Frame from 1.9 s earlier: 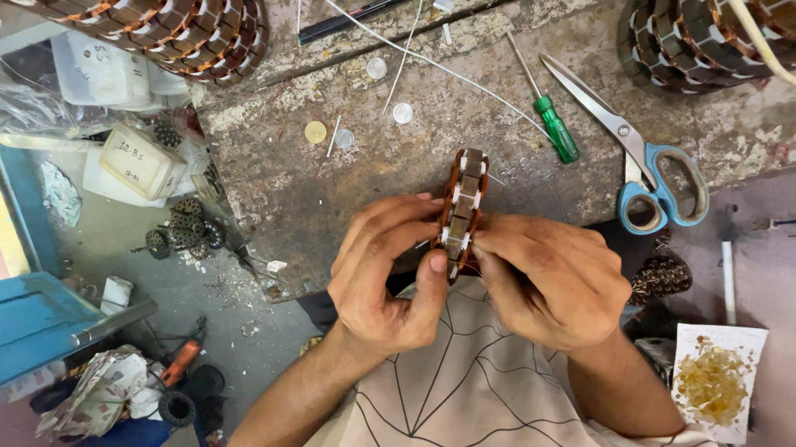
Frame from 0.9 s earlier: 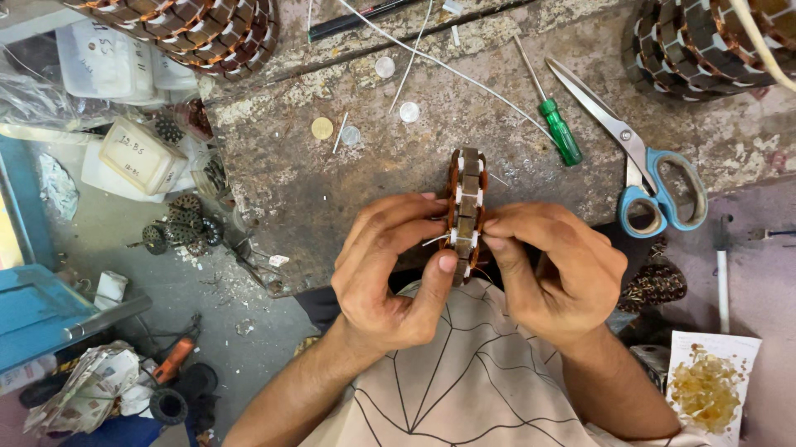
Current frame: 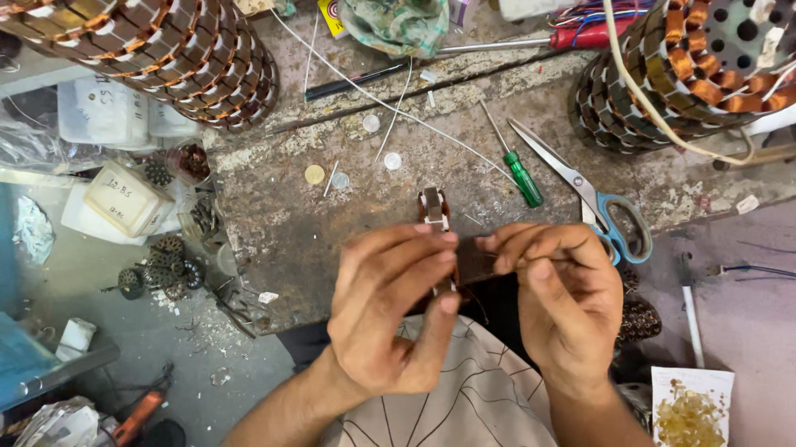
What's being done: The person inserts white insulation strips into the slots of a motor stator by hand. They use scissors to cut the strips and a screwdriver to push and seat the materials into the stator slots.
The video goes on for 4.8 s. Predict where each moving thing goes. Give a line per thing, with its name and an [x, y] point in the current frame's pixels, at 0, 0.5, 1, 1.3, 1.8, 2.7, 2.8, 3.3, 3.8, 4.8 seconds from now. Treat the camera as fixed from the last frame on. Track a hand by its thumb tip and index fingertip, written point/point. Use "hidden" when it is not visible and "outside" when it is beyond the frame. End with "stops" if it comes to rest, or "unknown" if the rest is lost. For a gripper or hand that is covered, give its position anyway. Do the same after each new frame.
copper-wound motor stator: [438, 236] [453, 238] [450, 251] [454, 247] [463, 229] [455, 235] [452, 234] [453, 225] stops
thin white insulation sleeve: [423, 262] [429, 266] [436, 269] [441, 272] [437, 267] [432, 260] [428, 257] [435, 251] stops
left hand: [451, 281]/[444, 253] [449, 275]/[464, 252] [448, 266]/[427, 235] [456, 265]/[443, 239] [447, 269]/[435, 247] [428, 266]/[418, 249] [431, 260]/[422, 252] [426, 249]/[421, 248] [426, 249]/[421, 248] [426, 241]/[415, 242]
right hand: [537, 266]/[530, 261] [481, 275]/[488, 266] [491, 255]/[493, 246] [537, 268]/[530, 261] [531, 291]/[525, 255] [517, 271]/[513, 253] [513, 268]/[505, 249] [501, 234]/[503, 220] [492, 240]/[494, 226] [477, 248]/[485, 232]

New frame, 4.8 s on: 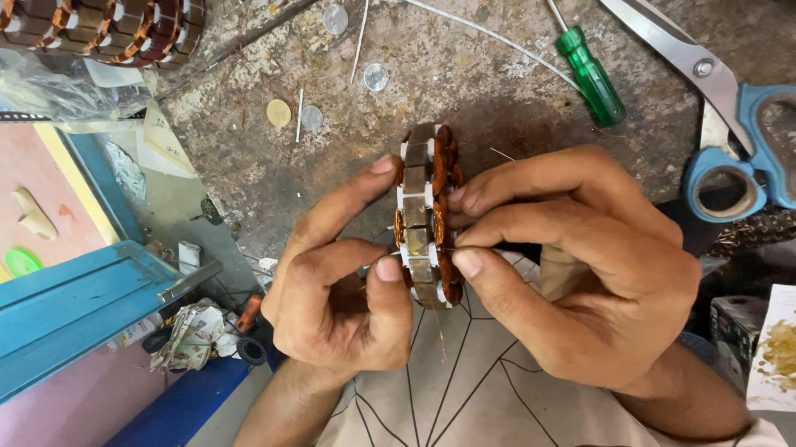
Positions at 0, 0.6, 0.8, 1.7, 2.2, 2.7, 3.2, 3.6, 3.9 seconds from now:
copper-wound motor stator: [430, 216] [426, 215] [424, 214] [417, 244] [400, 256] [413, 238] [408, 245] [419, 252] [329, 281]
thin white insulation sleeve: [400, 255] [400, 253] [396, 250] [380, 277] [384, 271] [387, 265] [382, 254] [394, 244] hidden
left hand: [387, 243]/[375, 242] [383, 244]/[374, 239] [380, 245]/[370, 236] [385, 276]/[356, 256] [367, 277]/[353, 273] [245, 265]/[225, 251] [359, 259]/[353, 248] [291, 234]/[270, 210] [363, 352]/[342, 299]
right hand: [469, 248]/[480, 226] [473, 251]/[483, 221] [461, 249]/[467, 227] [479, 261]/[486, 233] [407, 338]/[413, 226] [422, 318]/[426, 220] [446, 262]/[422, 219] [466, 254]/[454, 210] [473, 86]/outside

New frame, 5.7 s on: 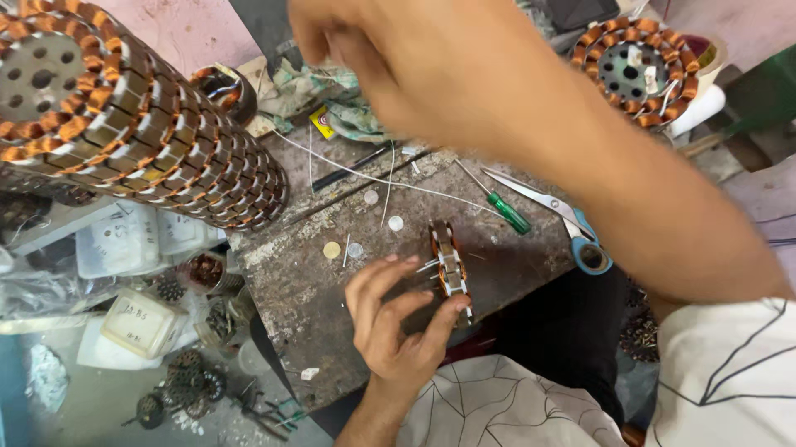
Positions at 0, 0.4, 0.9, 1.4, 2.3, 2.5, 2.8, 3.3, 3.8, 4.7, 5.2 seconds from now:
copper-wound motor stator: [449, 271] [481, 255] [488, 255] [484, 253] [482, 256] [481, 255] [479, 254] [480, 254] [479, 254] [466, 253] [464, 252]
thin white insulation sleeve: [428, 266] [453, 252] [461, 253] [456, 256] [454, 259] [454, 257] [452, 258] [453, 256] [453, 256] [446, 260] [444, 260]
thin white insulation sleeve: hidden [522, 288] [517, 276] [508, 266] [503, 269] [502, 267] [502, 267] [502, 264] [492, 271] [486, 277] [488, 277]
left hand: [466, 299]/[426, 297] [462, 279]/[452, 266] [467, 279]/[459, 272] [482, 286]/[460, 274] [481, 287]/[457, 273] [480, 288]/[457, 272] [479, 286]/[456, 274] [480, 287]/[460, 277] [481, 286]/[463, 277] [492, 302]/[459, 284] [486, 299]/[455, 281]
right hand: [320, 24]/[316, 37] [521, 294]/[529, 265] [517, 292]/[526, 258] [519, 266]/[528, 253] [513, 268]/[522, 256] [514, 268]/[521, 255] [514, 268]/[523, 254] [510, 266]/[520, 251] [501, 273]/[507, 258] [493, 269]/[495, 260] [497, 278]/[500, 261]

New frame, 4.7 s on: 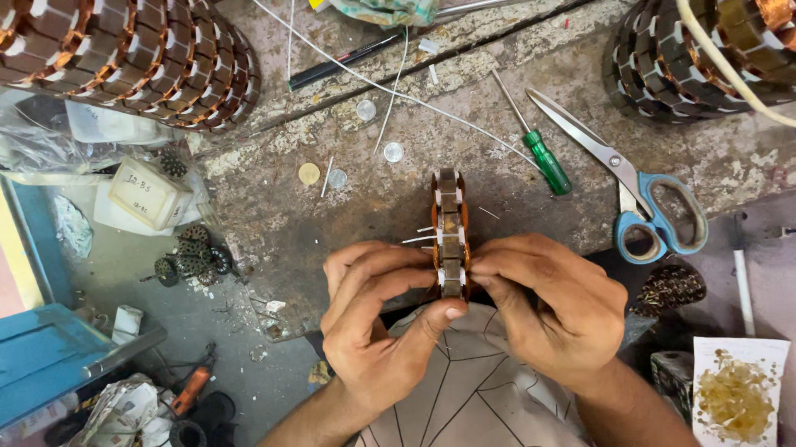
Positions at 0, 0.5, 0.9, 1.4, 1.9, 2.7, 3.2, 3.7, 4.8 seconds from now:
copper-wound motor stator: [450, 236] [449, 229] [437, 220] [439, 212] [439, 211] [479, 255] [459, 235] [443, 220] [452, 229]
green-handled screwdriver: [534, 142] [534, 142] [534, 142] [534, 142] [534, 142] [606, 176] [522, 271] [586, 193] [544, 245]
thin white insulation sleeve: [420, 238] [421, 233] [422, 229] [438, 220] [433, 216] hidden hidden hidden hidden
left hand: [465, 308]/[428, 277] [458, 303]/[424, 270] [450, 296]/[413, 269] [437, 295]/[404, 262] [440, 290]/[406, 259] [471, 314]/[459, 238] [470, 274]/[461, 210] [483, 277]/[460, 193] [469, 284]/[439, 204]
right hand: [480, 264]/[486, 257] [484, 269]/[494, 251] [486, 269]/[492, 251] [500, 255]/[511, 236] [496, 250]/[501, 237] [675, 208]/[711, 193] [533, 286]/[535, 246] [554, 177]/[573, 169] [550, 262]/[687, 201]

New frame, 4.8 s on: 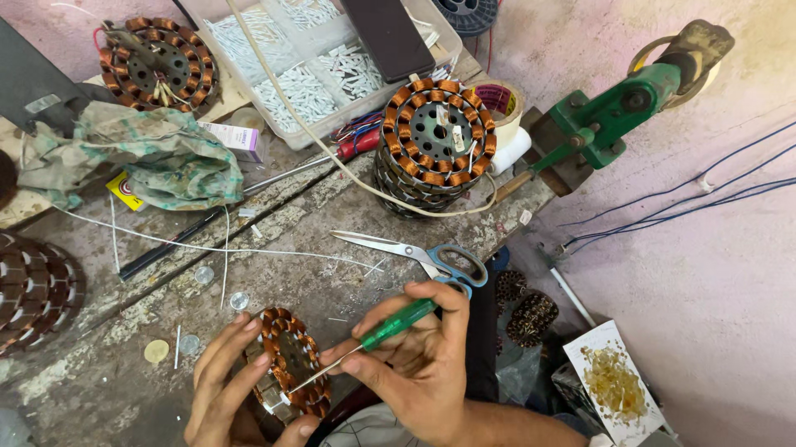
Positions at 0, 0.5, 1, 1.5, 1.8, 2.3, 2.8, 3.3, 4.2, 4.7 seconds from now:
copper-wound motor stator: [289, 366] [294, 362] [301, 365] [303, 365] [303, 365] [291, 372] [290, 372] [294, 372] [299, 374] [307, 371]
green-handled screwdriver: [369, 341] [362, 347] [368, 333] [443, 279] [421, 308] [373, 373] [359, 383] [360, 377] [366, 371] [367, 359]
short white insulation strip: [373, 268] [373, 268] [373, 268] [373, 268] [372, 270] [320, 384] [304, 391] [306, 392] [314, 394] [326, 391]
left hand: [320, 405]/[269, 353] [325, 406]/[272, 349] [335, 403]/[283, 347] [341, 419]/[284, 343] [337, 409]/[285, 347] [298, 409]/[253, 363] [306, 416]/[257, 365] [320, 417]/[267, 360] [281, 415]/[263, 350] [294, 409]/[282, 343]
right hand: [356, 361]/[407, 289] [345, 367]/[397, 307] [362, 342]/[402, 286] [381, 285]/[379, 272] [376, 274]/[376, 266] [329, 381]/[330, 368] [318, 394]/[320, 386] [315, 397]/[315, 383] [327, 403]/[324, 385] [332, 399]/[331, 387]

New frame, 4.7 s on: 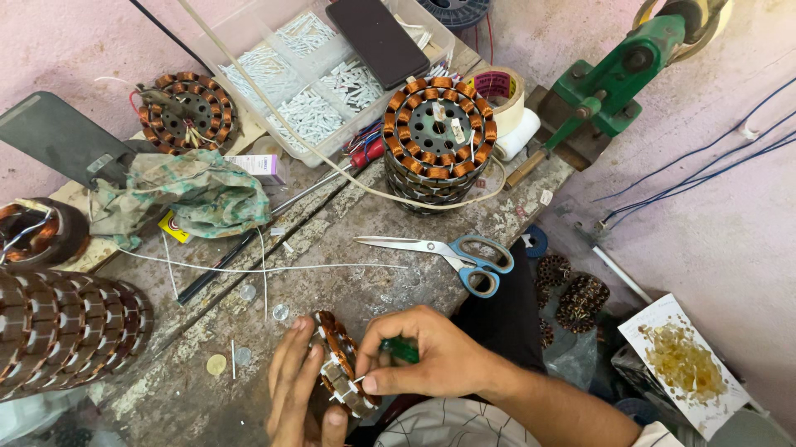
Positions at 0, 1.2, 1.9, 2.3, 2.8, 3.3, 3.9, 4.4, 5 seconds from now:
green-handled screwdriver: [399, 350] [416, 365] [412, 355] [405, 357] [411, 367] [413, 376] [422, 347] stops
left hand: [333, 398]/[316, 341] [329, 382]/[309, 340] [322, 404]/[278, 354] [357, 400]/[341, 389] [346, 403]/[337, 403] [354, 408]/[342, 409] [341, 397]/[325, 394] stops
right hand: [366, 388]/[365, 377] [397, 386]/[374, 358] [394, 362]/[390, 366] [377, 373]/[370, 370] [372, 401]/[368, 382] [362, 406]/[362, 396] [378, 359]/[383, 354] [372, 360]/[376, 355] [370, 361]/[374, 354]

